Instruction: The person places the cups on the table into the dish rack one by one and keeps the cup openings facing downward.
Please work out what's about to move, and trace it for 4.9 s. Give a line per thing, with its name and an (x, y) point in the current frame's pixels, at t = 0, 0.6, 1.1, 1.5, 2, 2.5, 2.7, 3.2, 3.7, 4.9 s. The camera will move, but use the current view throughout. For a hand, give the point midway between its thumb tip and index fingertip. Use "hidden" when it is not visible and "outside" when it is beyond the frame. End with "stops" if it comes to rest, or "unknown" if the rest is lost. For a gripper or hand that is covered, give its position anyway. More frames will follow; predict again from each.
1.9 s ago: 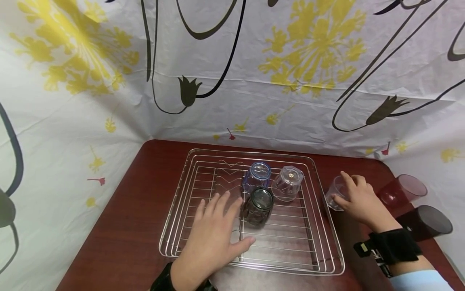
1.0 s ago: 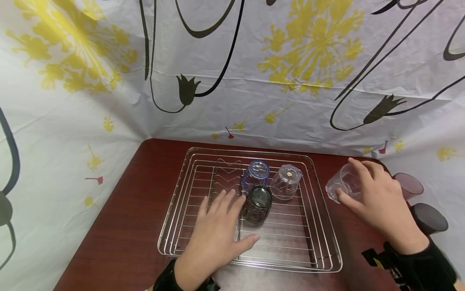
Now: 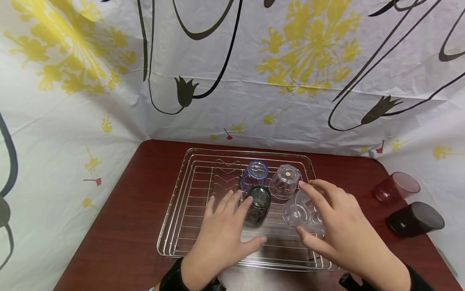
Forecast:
clear plastic cup: (303, 212) (283, 229) (275, 231) (273, 233) (273, 228) (272, 223) (271, 223) (272, 224) (274, 222) (292, 209)
left hand: (261, 218) (265, 225) (270, 230) (270, 232) (264, 229) (266, 225) (271, 226) (283, 226) (288, 225) (303, 207)
right hand: (302, 205) (282, 223) (276, 229) (275, 232) (286, 227) (287, 224) (285, 224) (282, 224) (282, 223) (322, 207)

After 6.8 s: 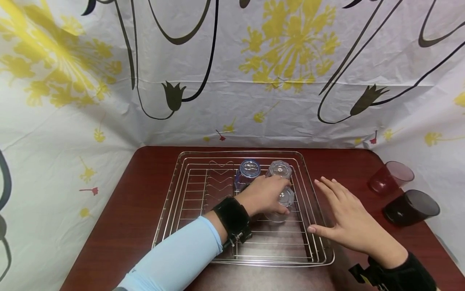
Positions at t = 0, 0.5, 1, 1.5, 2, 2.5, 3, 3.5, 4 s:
left hand: (293, 199) (292, 197) (268, 192) (231, 188) (220, 190) (217, 200) (217, 208) unknown
right hand: (315, 205) (314, 204) (310, 202) (307, 200) (305, 200) (306, 201) (308, 199) (318, 197) (332, 194)

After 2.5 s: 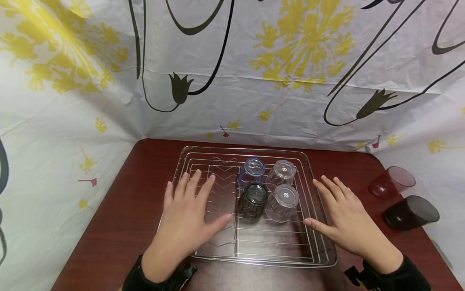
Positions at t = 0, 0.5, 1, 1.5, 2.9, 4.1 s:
smooth black cup: (411, 213) (411, 213) (411, 213) (411, 213) (411, 213) (400, 213)
right hand: (312, 202) (314, 200) (324, 198) (337, 196) (390, 191) (404, 197)

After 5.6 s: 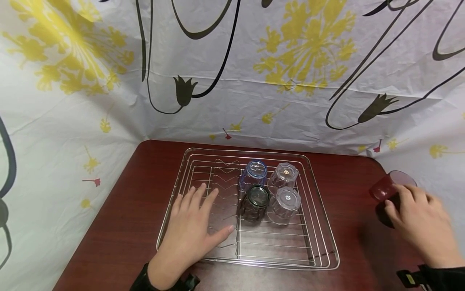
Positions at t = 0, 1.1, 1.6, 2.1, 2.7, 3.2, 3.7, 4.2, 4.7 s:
smooth black cup: (392, 212) (358, 201) (336, 204) (314, 206) (291, 211) (277, 216) (264, 222) (252, 226) (246, 231)
right hand: (400, 196) (362, 186) (338, 190) (315, 193) (291, 199) (276, 208) (263, 215) (251, 222) (245, 230)

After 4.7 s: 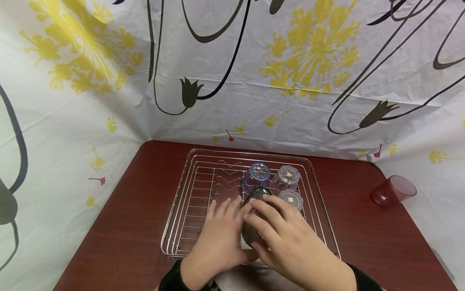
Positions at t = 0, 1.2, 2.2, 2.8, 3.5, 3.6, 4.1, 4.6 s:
smooth black cup: (252, 230) (257, 225) (252, 224) (248, 225) (231, 208) (229, 206) (214, 187) (207, 174)
left hand: (258, 228) (250, 228) (259, 224) (260, 222) (243, 203) (239, 201) (222, 182) (213, 169)
right hand: (252, 230) (266, 229) (264, 225) (263, 233) (295, 200) (298, 198) (305, 198) (308, 198)

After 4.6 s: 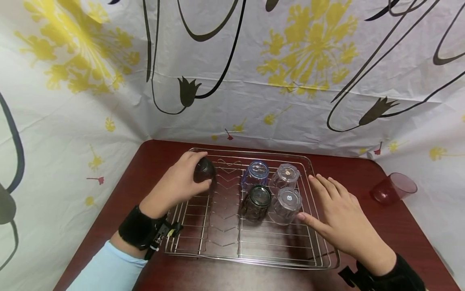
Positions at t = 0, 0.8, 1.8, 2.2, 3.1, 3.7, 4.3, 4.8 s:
left hand: (210, 167) (207, 162) (211, 163) (211, 164) (208, 160) (215, 189) (240, 213) (243, 219)

